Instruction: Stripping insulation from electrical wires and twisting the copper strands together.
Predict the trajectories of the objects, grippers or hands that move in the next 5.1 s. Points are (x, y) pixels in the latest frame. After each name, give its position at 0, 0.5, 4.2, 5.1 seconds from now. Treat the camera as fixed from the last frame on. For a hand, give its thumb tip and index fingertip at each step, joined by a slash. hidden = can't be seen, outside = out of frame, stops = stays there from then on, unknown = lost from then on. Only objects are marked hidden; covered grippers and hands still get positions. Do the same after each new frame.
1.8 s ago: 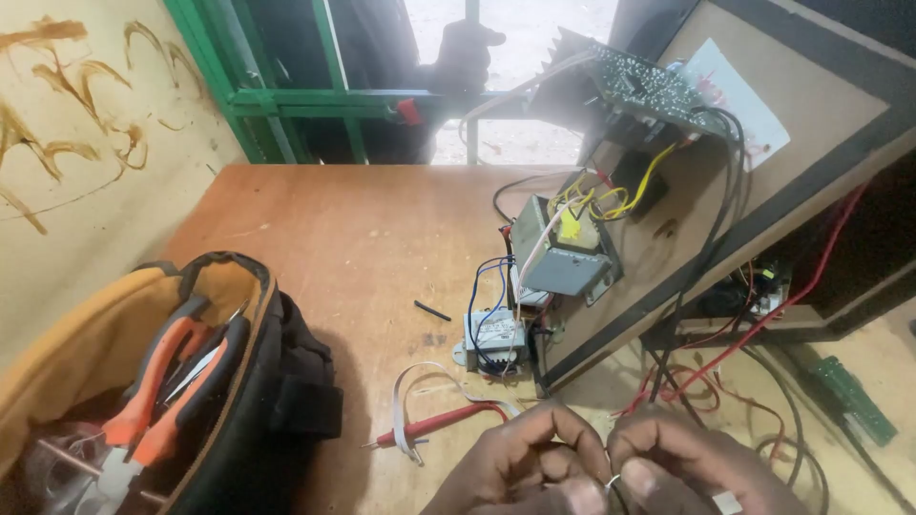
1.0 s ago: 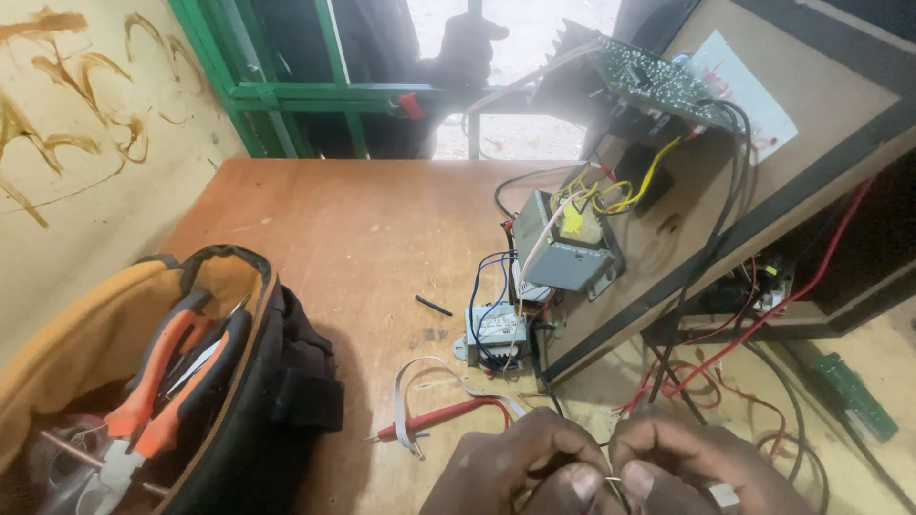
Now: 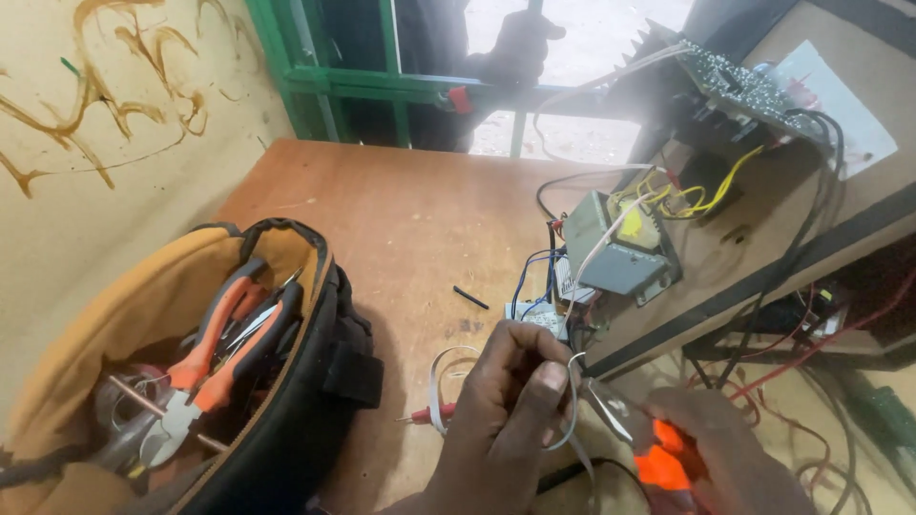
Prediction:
grey sheathed cable: (574, 415) (582, 419) (571, 402) (611, 427)
bright orange-handled pliers: (655, 455) (671, 455) (702, 430) (638, 446)
left hand: (560, 363)/(561, 372) (564, 375)/(570, 379) (544, 354)/(557, 366) (617, 450)/(606, 381)
right hand: (668, 463)/(649, 406) (647, 469)/(645, 450) (697, 430)/(691, 453) (655, 435)/(648, 406)

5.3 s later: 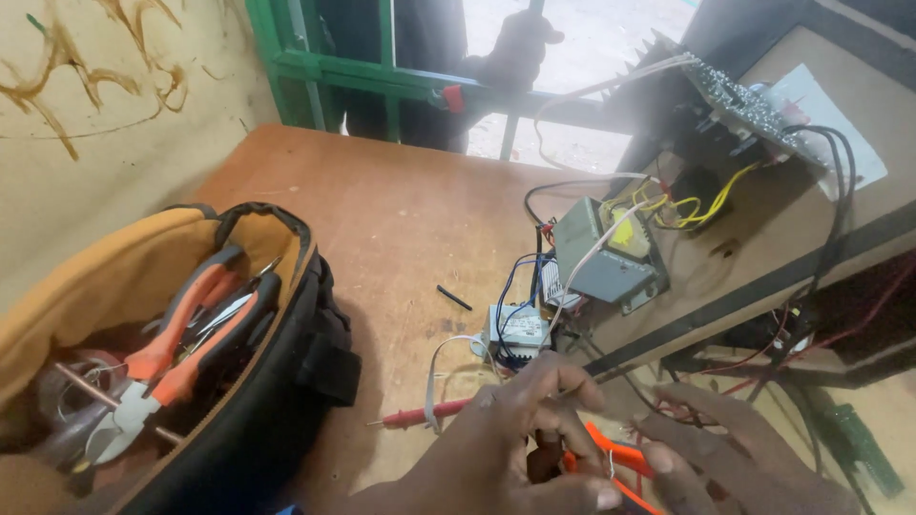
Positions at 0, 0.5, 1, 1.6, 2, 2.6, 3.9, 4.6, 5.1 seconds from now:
grey sheathed cable: (608, 465) (607, 487) (616, 469) (615, 468) (607, 513) outside (624, 494) (617, 482) (614, 491)
left hand: (615, 491)/(593, 416) (608, 509)/(606, 444) (611, 465)/(616, 452) (615, 477)/(616, 461) (614, 474)/(610, 478) (609, 465)/(608, 471) (605, 454)/(605, 465) (607, 464)/(613, 463) (611, 462)/(613, 469)
right hand: (657, 446)/(642, 424) (618, 471)/(614, 476) (651, 485)/(639, 482) (629, 474)/(625, 461) (621, 490)/outside (630, 512)/outside (679, 446)/(642, 482) (620, 482)/(619, 488) (619, 472)/(615, 468)

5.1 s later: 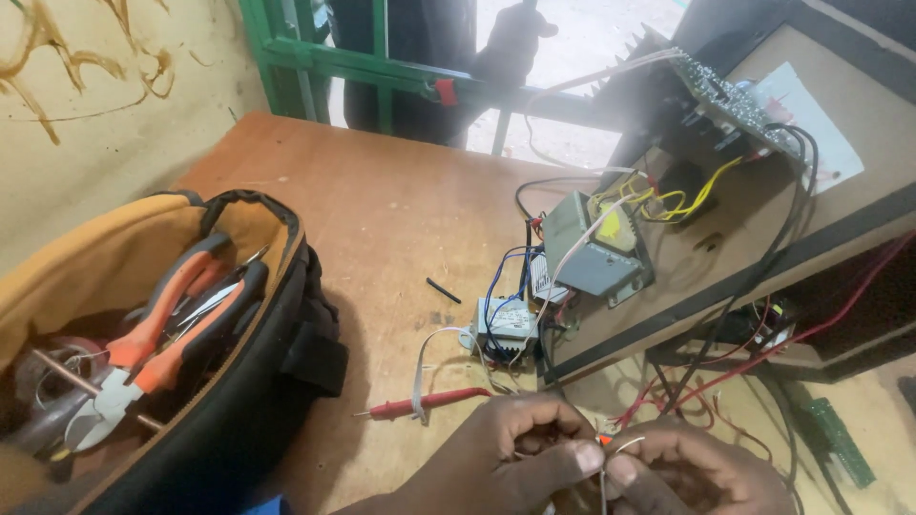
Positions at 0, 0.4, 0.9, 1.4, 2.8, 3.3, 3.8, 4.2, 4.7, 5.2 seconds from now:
grey sheathed cable: (603, 484) (596, 486) (596, 480) (602, 477) (566, 461) (593, 450) (600, 490) (595, 480) (597, 485) (579, 469)
left hand: (601, 454)/(603, 462) (594, 446)/(592, 466) (591, 433)/(584, 449) (599, 462)/(589, 483) (516, 348)/(511, 374) (587, 433)/(584, 450) (601, 463)/(590, 483) (597, 459)/(589, 478) (604, 442)/(601, 473) (562, 413)/(532, 438)
right hand: (607, 465)/(604, 461) (614, 482)/(606, 463) outside/(597, 473) (636, 463)/(622, 470) unknown

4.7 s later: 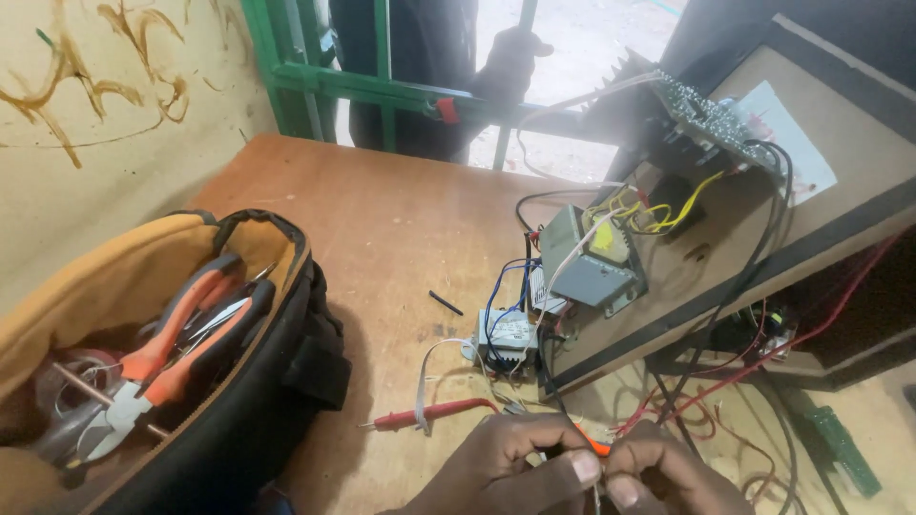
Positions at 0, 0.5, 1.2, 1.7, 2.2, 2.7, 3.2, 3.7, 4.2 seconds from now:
grey sheathed cable: (597, 495) (577, 477) (573, 495) (550, 502) (557, 481) (599, 458) (597, 463) (581, 476) (599, 502)
left hand: (599, 449)/(599, 482) (559, 422)/(531, 448) (556, 428)/(542, 444) (535, 416)/(516, 429) (461, 300)/(441, 326) (596, 478)/(593, 459) (585, 472)/(611, 450) (580, 445)/(575, 447) (589, 473)/(583, 466)

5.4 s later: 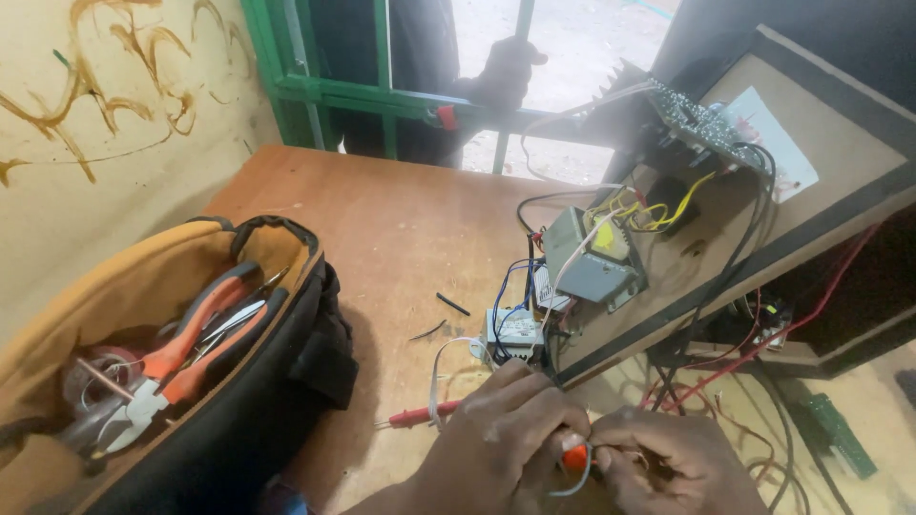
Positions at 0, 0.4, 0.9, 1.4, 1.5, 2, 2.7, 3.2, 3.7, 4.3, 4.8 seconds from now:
grey sheathed cable: (585, 472) (575, 479) (613, 478) (601, 448) (602, 454) (587, 461) (587, 455) (596, 455) (595, 461) (591, 443) (580, 460)
left hand: (583, 438)/(578, 440) (497, 329)/(503, 341) (606, 480)/(606, 460) (582, 429)/(578, 433) (590, 449)/(579, 444) (575, 415)/(558, 409) (574, 438)/(541, 462) (536, 387)/(528, 394) (577, 435)/(563, 453) (571, 441)/(593, 417) (589, 447)/(586, 450)
right hand: (599, 458)/(588, 466) (611, 455)/(601, 460) (623, 463)/(615, 471) (622, 456)/(604, 443) (621, 453)/(604, 445) (603, 467)/(590, 468) (596, 467)/(586, 472) (635, 485)/(629, 493) (607, 478)/(606, 483) (600, 459)/(593, 464) (597, 456)/(593, 469)

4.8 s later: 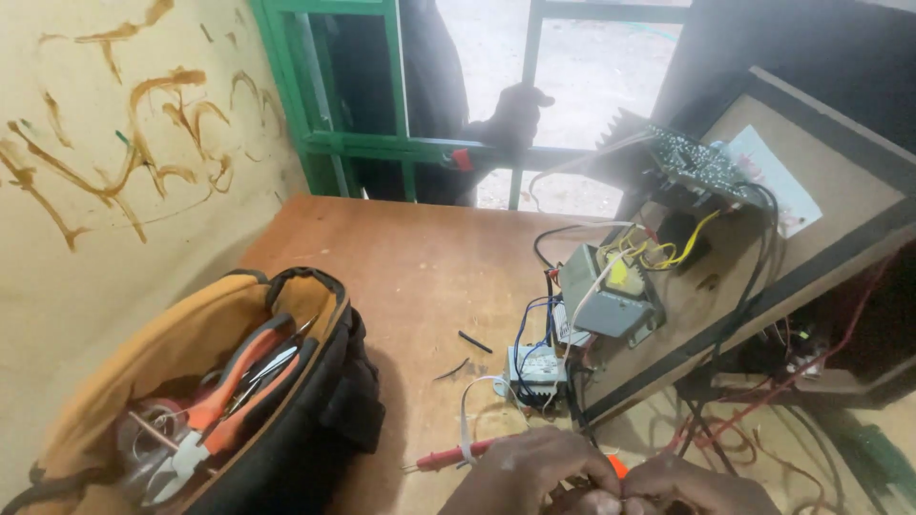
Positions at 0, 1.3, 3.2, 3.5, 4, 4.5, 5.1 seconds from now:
grey sheathed cable: (608, 504) (578, 419) (603, 458) (610, 487) (617, 498) outside (614, 494)
left hand: (614, 492)/(612, 495) (463, 323)/(461, 337) (613, 472)/(628, 446) (613, 482)/(621, 495) (592, 483)/(582, 497) (530, 404)/(504, 435) (597, 474)/(576, 503)
right hand: (628, 498)/(626, 512) outside unknown

